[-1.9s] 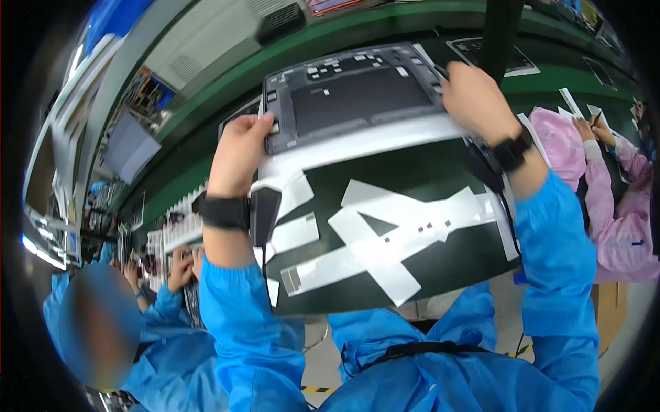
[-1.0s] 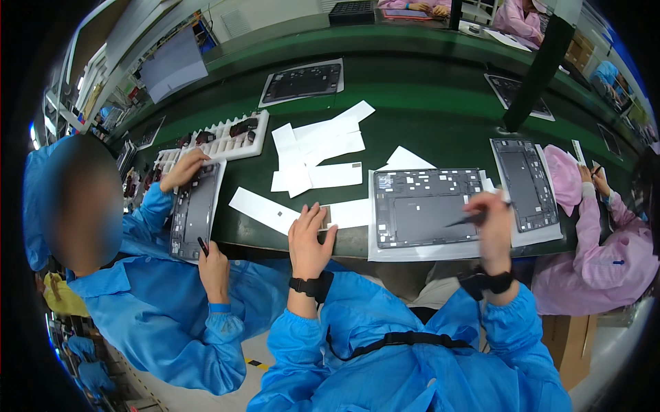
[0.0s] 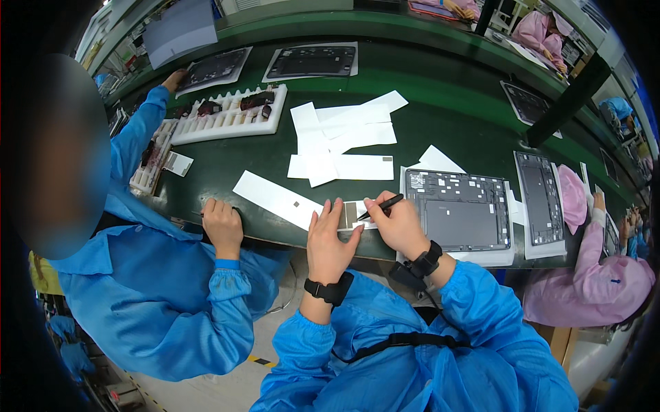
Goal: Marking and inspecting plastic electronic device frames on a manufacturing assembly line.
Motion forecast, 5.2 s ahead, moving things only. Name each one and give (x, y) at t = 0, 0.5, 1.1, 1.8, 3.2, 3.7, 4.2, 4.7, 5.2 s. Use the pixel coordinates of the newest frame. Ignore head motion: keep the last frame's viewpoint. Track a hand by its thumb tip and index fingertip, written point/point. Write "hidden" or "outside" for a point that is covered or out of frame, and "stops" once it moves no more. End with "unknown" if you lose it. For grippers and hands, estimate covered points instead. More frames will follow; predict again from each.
black tweezers: (381, 207) (400, 200) (439, 223) (436, 225) (379, 201) (392, 197) (521, 202) (511, 196) (520, 195)
left hand: (359, 228)/(341, 203) (360, 227)/(342, 203) (399, 229)/(394, 233) (400, 229)/(394, 234) (364, 224)/(340, 197) (363, 225)/(342, 198) (411, 194)/(405, 178) (484, 196)/(477, 172) (486, 198)/(479, 170)
right hand: (367, 203)/(374, 211) (391, 195)/(386, 197) (429, 218)/(424, 222) (427, 219)/(423, 227) (366, 197)/(370, 207) (381, 192)/(378, 196) (518, 195)/(514, 197) (508, 190)/(505, 196) (517, 186)/(512, 192)

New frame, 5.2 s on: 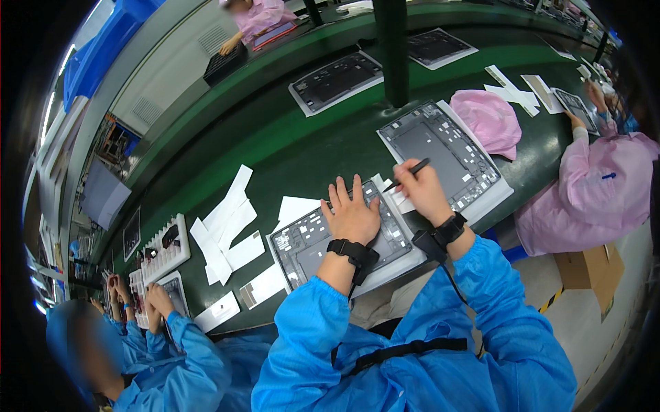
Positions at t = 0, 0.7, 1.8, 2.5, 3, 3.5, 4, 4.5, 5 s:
black tweezers: (406, 175) (310, 245) (266, 269) (271, 262) (431, 205) (418, 215) (418, 214) (432, 206) (404, 210)
left hand: (375, 200)/(354, 178) (266, 293)/(252, 280) unknown
right hand: (396, 170)/(396, 177) (297, 240)/(303, 247) (255, 270)/(268, 273) (261, 261)/(266, 262) (419, 201)/(421, 205) (407, 215)/(409, 217) (407, 213)/(408, 217) (427, 194)/(426, 208) (402, 217)/(414, 215)

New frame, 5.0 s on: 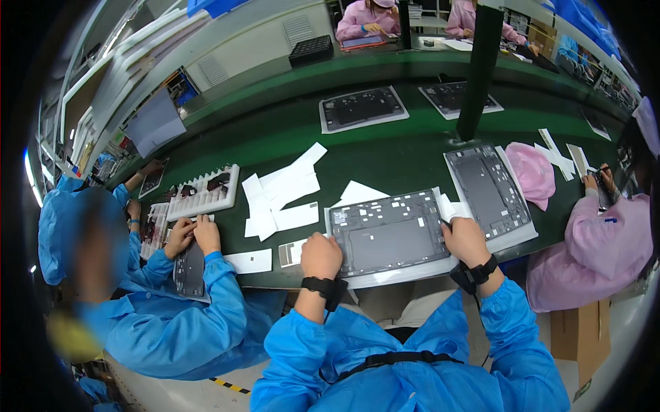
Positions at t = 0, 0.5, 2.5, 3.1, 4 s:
dark tablet frame on white liner: (389, 234) (378, 205) (184, 259) stops
dark tablet frame on white liner: (361, 108) (361, 108) (337, 111) (373, 235) (364, 235)
black tweezers: (447, 224) (450, 211) hidden (430, 241) (312, 232)
left hand: (333, 239)/(323, 244) (308, 207)/(302, 209) (287, 119)/(283, 122) (322, 256)/(316, 257) unknown
right hand: (444, 229)/(453, 231) (443, 213)/(448, 212) (377, 109)/(377, 109) (436, 244)/(441, 240) (301, 232)/(310, 236)

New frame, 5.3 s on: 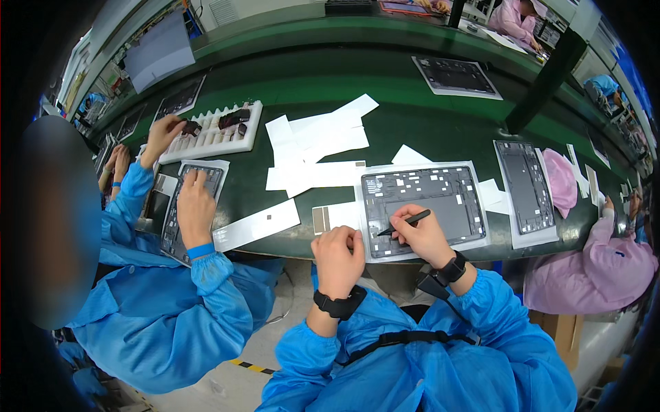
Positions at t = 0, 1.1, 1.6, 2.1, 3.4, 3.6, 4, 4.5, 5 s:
black tweezers: (404, 222) (401, 227) (418, 207) (352, 195) (363, 211) (366, 213) (419, 223) (402, 243) (401, 245)
left hand: (357, 234)/(354, 238) (370, 233)/(360, 240) (368, 233)/(361, 238) (336, 225)/(317, 204) (325, 229)/(325, 211) (325, 230)/(326, 213) (329, 230)/(327, 226) (364, 238)/(357, 245) (369, 237)/(359, 244)
right hand: (392, 220)/(393, 222) (389, 224)/(390, 227) (407, 196)/(405, 205) (338, 192)/(345, 199) (351, 208)/(356, 214) (353, 208)/(358, 214) (403, 214)/(402, 219) (389, 236)/(389, 238) (389, 237)/(391, 238)

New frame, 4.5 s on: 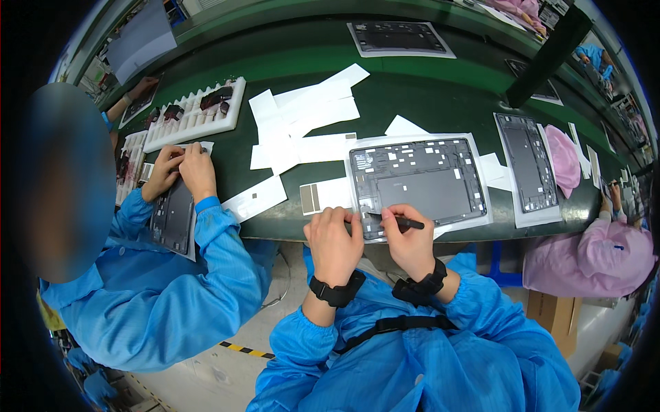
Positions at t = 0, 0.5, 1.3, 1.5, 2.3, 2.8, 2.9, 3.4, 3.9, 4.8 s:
black tweezers: (398, 220) (396, 223) (397, 219) (414, 213) (339, 172) (341, 172) (353, 164) (489, 156) (482, 149) (480, 150)
left hand: (356, 216)/(349, 223) (361, 215)/(352, 222) (364, 210)/(355, 220) (364, 211)/(355, 221) (326, 204)/(305, 183) (327, 204)/(306, 184) (328, 203)/(308, 182) (407, 173)/(403, 157) (446, 160)/(434, 133) (451, 160)/(437, 132)
right hand: (384, 213)/(384, 215) (383, 214)/(385, 216) (383, 212)/(387, 217) (400, 203)/(398, 208) (324, 170)/(332, 179) (330, 167)/(331, 172) (343, 157)/(342, 163) (485, 150)/(483, 152) (475, 145)/(474, 150) (473, 144)/(472, 150)

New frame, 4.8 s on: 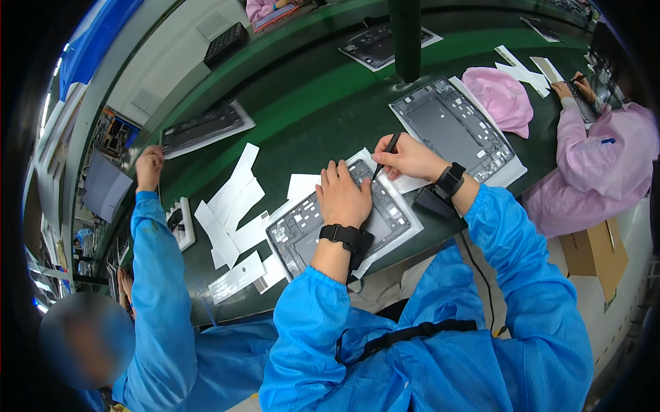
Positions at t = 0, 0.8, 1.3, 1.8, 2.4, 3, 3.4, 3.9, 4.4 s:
black tweezers: (386, 157) (376, 169) (279, 260) (270, 250) (269, 252) (271, 249) (271, 246) (430, 178) (412, 186)
left hand: (365, 181)/(340, 163) (320, 226)/(305, 213) (273, 289)/(261, 278) (270, 280)/(261, 269) (271, 282)/(258, 270) unknown
right hand: (373, 158)/(378, 161) (357, 167)/(358, 177) (266, 263)/(277, 265) (259, 256)/(271, 255) (258, 256)/(270, 257) (261, 254)/(270, 252) (261, 249)/(265, 247) (416, 179)/(418, 179) (399, 190)/(401, 190)

